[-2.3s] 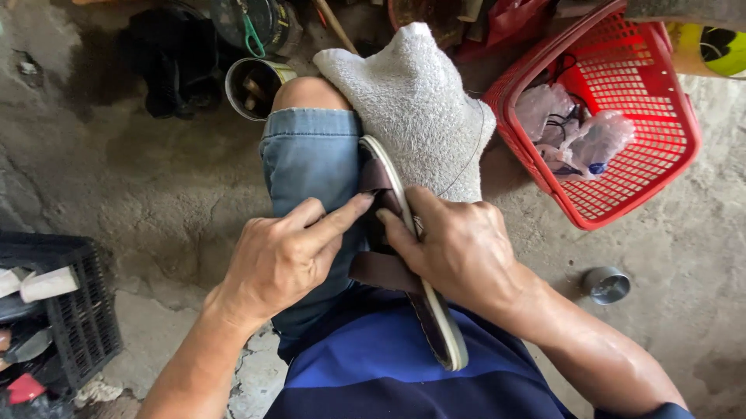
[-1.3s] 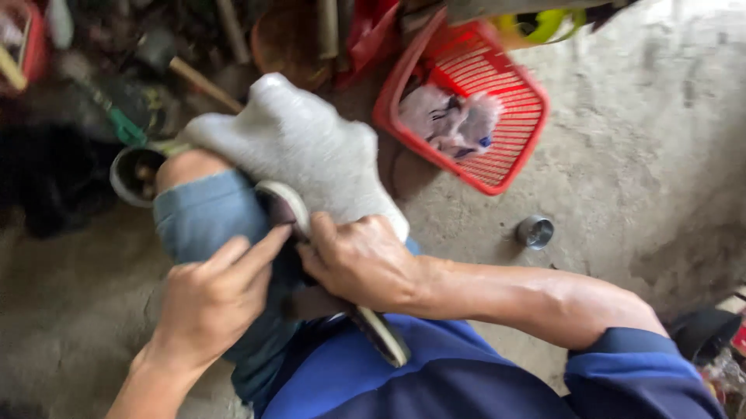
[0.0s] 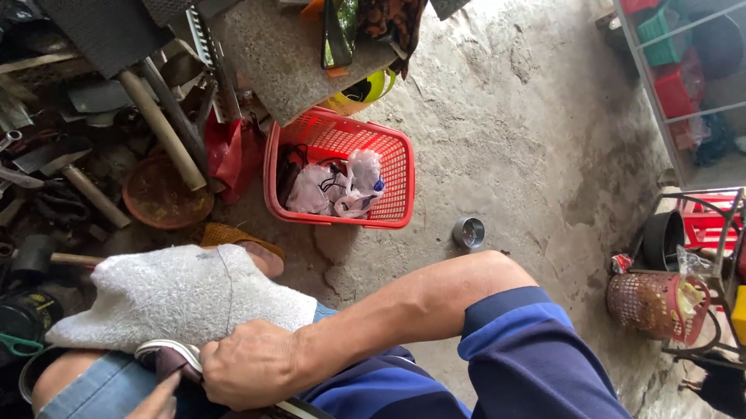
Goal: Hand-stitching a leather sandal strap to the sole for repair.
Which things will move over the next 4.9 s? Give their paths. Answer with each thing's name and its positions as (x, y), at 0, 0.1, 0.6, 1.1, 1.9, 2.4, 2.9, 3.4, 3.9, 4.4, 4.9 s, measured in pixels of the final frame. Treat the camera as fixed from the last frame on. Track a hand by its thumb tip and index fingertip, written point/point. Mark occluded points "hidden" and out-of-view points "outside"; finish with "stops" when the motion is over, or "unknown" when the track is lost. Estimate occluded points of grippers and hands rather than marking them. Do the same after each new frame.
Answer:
brown leather sandal: (192, 372) (192, 372) (212, 388) (236, 397) outside outside (238, 417) outside (244, 415) outside outside
thin stitching thread: (230, 285) (230, 285) (230, 285) (218, 321) (193, 394) (194, 369) (181, 383) (169, 397) (157, 411) hidden hidden
left hand: (154, 341)/(163, 319) (162, 356)/(170, 331) (174, 397)/(181, 370) (160, 402)/(169, 390) outside/(169, 404) (162, 404)/(166, 398) (186, 417)/outside outside outside outside outside
right hand: (206, 382)/(229, 367) (211, 384)/(232, 369) (210, 383)/(232, 363) outside/(242, 404) (244, 382)/(239, 396) (215, 372)/(172, 357) (201, 382)/(132, 368) (224, 385)/(156, 367) (263, 351)/(232, 328) (139, 412)/(136, 408) (190, 404)/(158, 393)

